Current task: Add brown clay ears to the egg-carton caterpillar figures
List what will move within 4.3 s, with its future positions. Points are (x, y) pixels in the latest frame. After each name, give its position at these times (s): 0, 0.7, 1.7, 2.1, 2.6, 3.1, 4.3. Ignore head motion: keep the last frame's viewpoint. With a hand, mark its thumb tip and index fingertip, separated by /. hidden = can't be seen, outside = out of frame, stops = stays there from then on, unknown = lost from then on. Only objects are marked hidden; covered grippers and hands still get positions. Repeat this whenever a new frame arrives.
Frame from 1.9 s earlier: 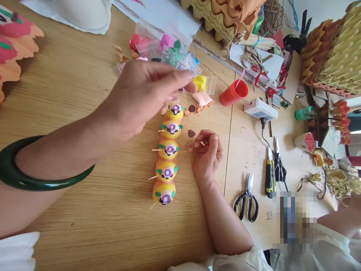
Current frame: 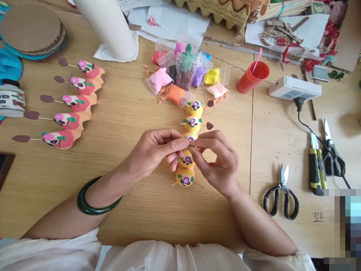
small brown clay piece: (191, 146) (196, 136) (200, 140) (196, 142) (194, 137) (192, 133) (197, 142)
left hand: (190, 142)/(187, 148) (199, 134)/(194, 152) (203, 141)/(195, 147) (202, 138)/(194, 156) (197, 142)/(184, 144) (193, 130)/(193, 138) (200, 135)/(193, 149)
right hand: (189, 148)/(189, 148) (201, 142)/(193, 135) (197, 145)/(191, 129) (198, 146)/(191, 138) (227, 123)/(222, 118) (223, 133)/(210, 124) (192, 147)/(193, 139)

